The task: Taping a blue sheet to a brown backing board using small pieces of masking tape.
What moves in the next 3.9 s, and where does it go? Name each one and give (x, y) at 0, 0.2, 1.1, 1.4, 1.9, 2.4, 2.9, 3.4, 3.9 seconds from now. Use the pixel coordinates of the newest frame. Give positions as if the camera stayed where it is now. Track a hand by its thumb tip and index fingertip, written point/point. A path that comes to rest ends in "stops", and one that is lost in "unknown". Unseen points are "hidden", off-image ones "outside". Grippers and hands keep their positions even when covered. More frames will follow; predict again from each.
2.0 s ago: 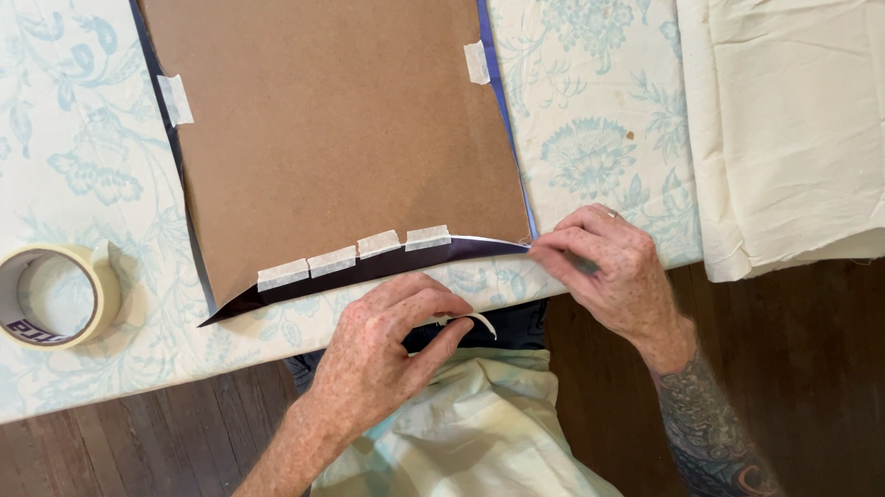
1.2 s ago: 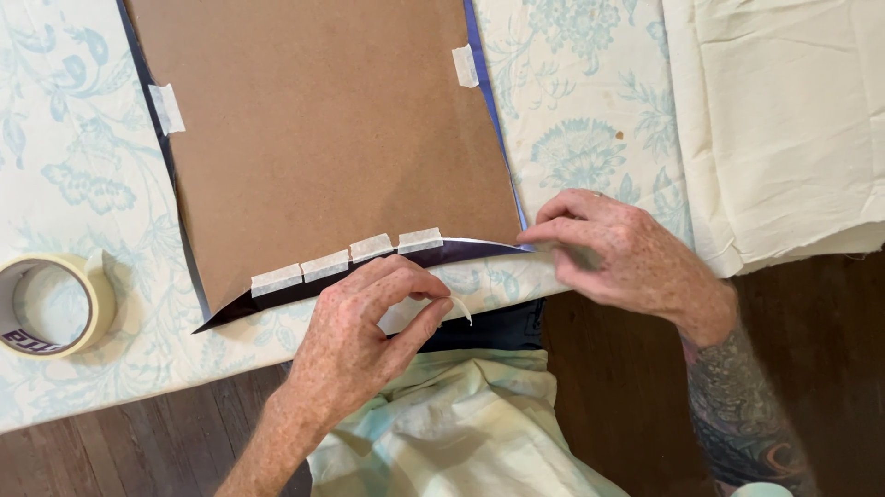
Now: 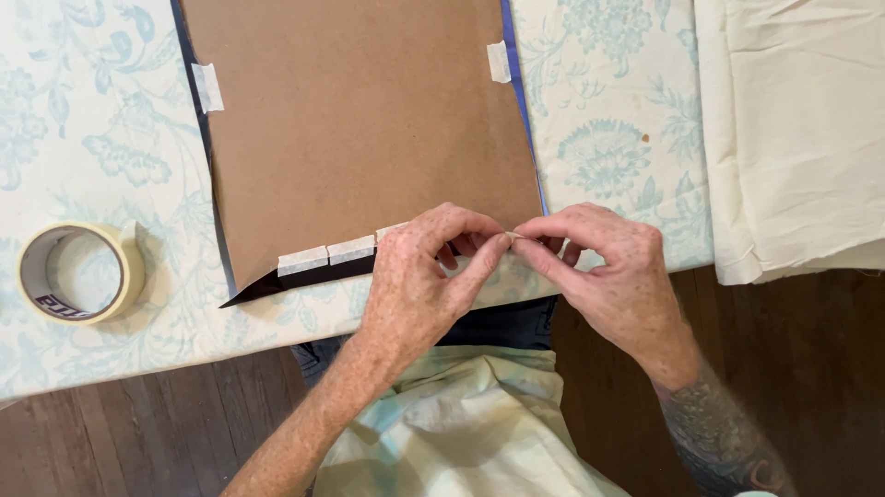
small piece of masking tape: (512, 239) (536, 234) (499, 242) (493, 228) (506, 231) (490, 247) (502, 240) (487, 239) (484, 233)
left hand: (506, 239)/(499, 245) (492, 228)/(490, 217) (483, 245)/(496, 232) (489, 209)/(490, 213) (475, 226)/(474, 238) (477, 226)/(478, 228) (513, 239)/(480, 231) (474, 224)/(487, 228) (474, 222)/(486, 226)
right hand: (516, 242)/(514, 240) (548, 231)/(543, 224) (510, 246)/(510, 241) (508, 224)/(507, 222) (517, 229)/(515, 226) (498, 250)/(496, 242) (499, 233)/(501, 227) (500, 239)/(496, 234) (495, 233)/(492, 227)

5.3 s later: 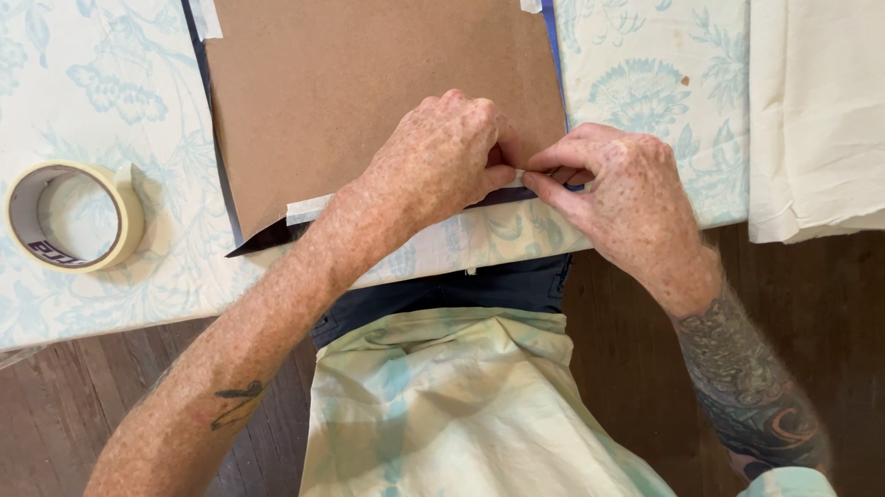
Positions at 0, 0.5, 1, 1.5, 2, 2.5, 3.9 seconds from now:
left hand: (507, 171)/(523, 171) (495, 175)/(507, 178) (495, 173)/(502, 169) (508, 180)/(504, 170) (492, 174)/(498, 177) (502, 162)/(506, 178) (494, 169)/(493, 176)
right hand: (526, 180)/(527, 171) (526, 180)/(528, 171) (525, 181)/(526, 171) (525, 181)/(530, 170) (541, 158)/(537, 160) (527, 183)/(537, 179) (526, 174)/(549, 176)

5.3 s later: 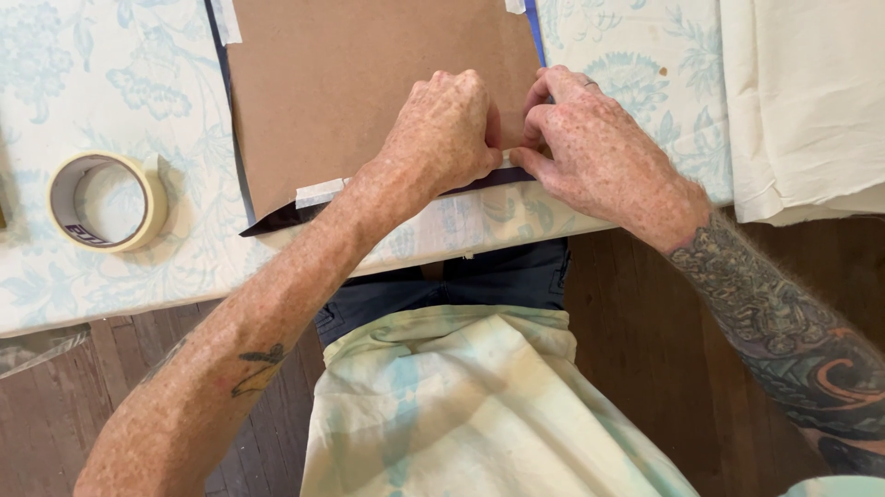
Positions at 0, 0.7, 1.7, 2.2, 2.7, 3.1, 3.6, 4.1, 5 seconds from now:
left hand: (489, 155)/(490, 156) (485, 153)/(494, 155) (488, 154)/(493, 152) (489, 172)/(466, 133) (493, 170)/(448, 134) (486, 158)/(472, 138) (491, 224)/(481, 161) (484, 220)/(475, 153) (193, 242)/(116, 193)
right hand: (513, 158)/(541, 155) (515, 156)/(539, 155) (510, 156)/(537, 148) (506, 169)/(544, 141) (518, 166)/(550, 124) (530, 152)/(546, 124) (544, 180)/(502, 152) (564, 159)/(532, 131) (494, 104)/(464, 73)

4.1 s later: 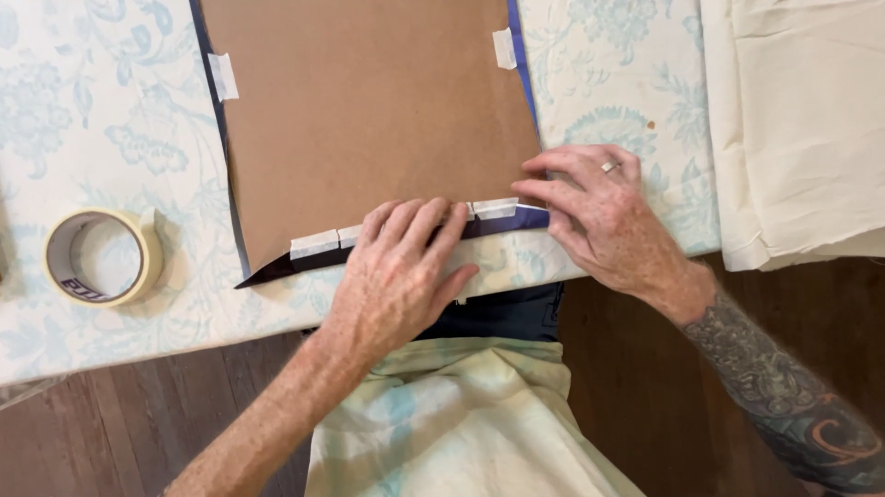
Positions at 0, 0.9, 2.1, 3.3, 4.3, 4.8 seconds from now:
roll of masking tape: (101, 255) (101, 255) (100, 285) (87, 291) (107, 243) (107, 243)
left hand: (472, 269)/(462, 207) (181, 296)/(103, 255) (148, 300)/(107, 249) (120, 253)/(128, 257) (166, 227)/(74, 173) (544, 201)/(551, 192)
right hand: (551, 211)/(518, 185) (479, 166)/(449, 139) (128, 265)/(111, 248) (135, 255)/(112, 227) (566, 233)/(567, 188) (564, 210)/(568, 187)

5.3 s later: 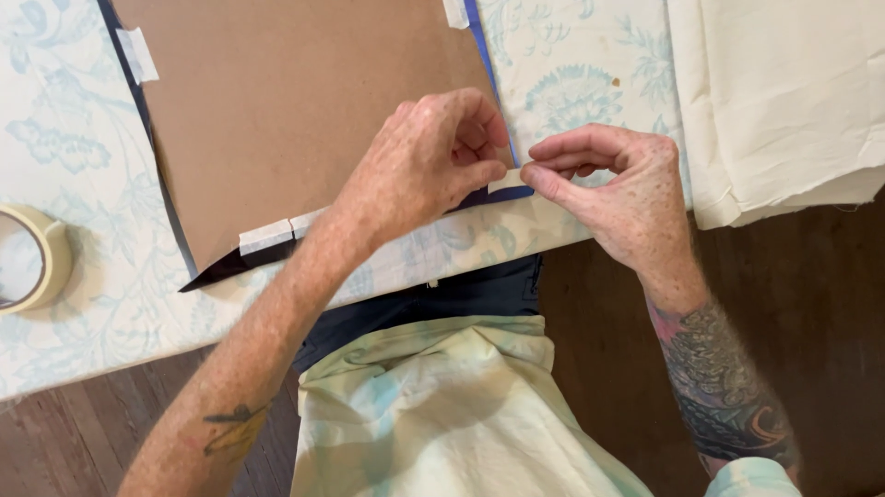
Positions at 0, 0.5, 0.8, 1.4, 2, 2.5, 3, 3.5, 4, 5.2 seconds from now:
left hand: (497, 171)/(496, 155) (494, 166)/(489, 138) (489, 169)/(490, 137) (482, 169)/(490, 139) (485, 174)/(492, 142) (483, 179)/(494, 144) (464, 164)/(501, 164) (499, 182)/(496, 174) (494, 179)/(489, 182) (500, 178)/(489, 183)
right hand: (522, 169)/(531, 156) (518, 174)/(527, 157) (517, 174)/(522, 158) (515, 176)/(521, 160) (507, 179)/(516, 157) (507, 181)/(512, 156) (513, 182)/(510, 150) (515, 177)/(509, 158) (509, 184)/(515, 183) (515, 179)/(520, 183)

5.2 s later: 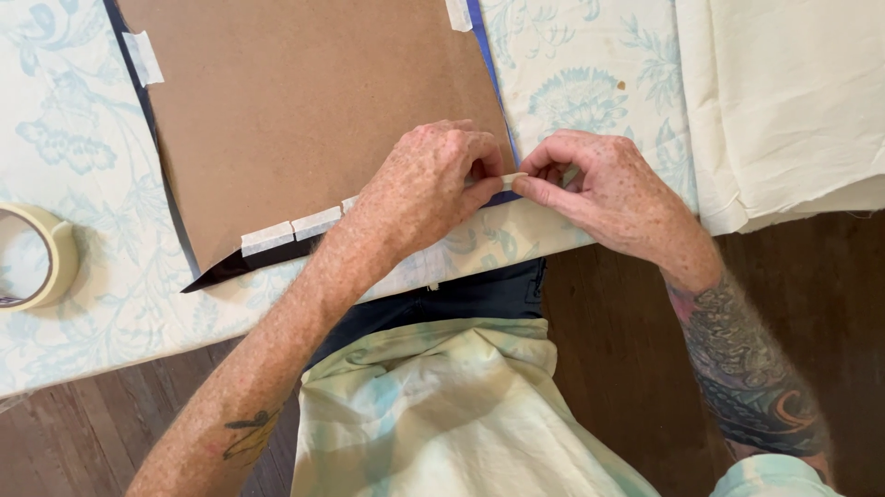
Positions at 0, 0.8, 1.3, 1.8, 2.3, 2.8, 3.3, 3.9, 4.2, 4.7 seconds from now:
left hand: (502, 181)/(491, 186) (487, 180)/(503, 183) (496, 179)/(488, 187) (485, 171)/(493, 189) (497, 177)/(498, 184) (497, 171)/(497, 180) (493, 170)/(491, 186) (482, 166)/(495, 182) (489, 169)/(498, 182) (501, 174)/(491, 161)
right hand: (517, 183)/(523, 187) (507, 187)/(511, 174) (508, 184)/(510, 177) (511, 188)/(509, 182) (515, 183)/(514, 178) (512, 181)/(520, 182) (508, 177)/(529, 177) (508, 177)/(527, 174) (507, 175)/(527, 175) (496, 180)/(536, 183)

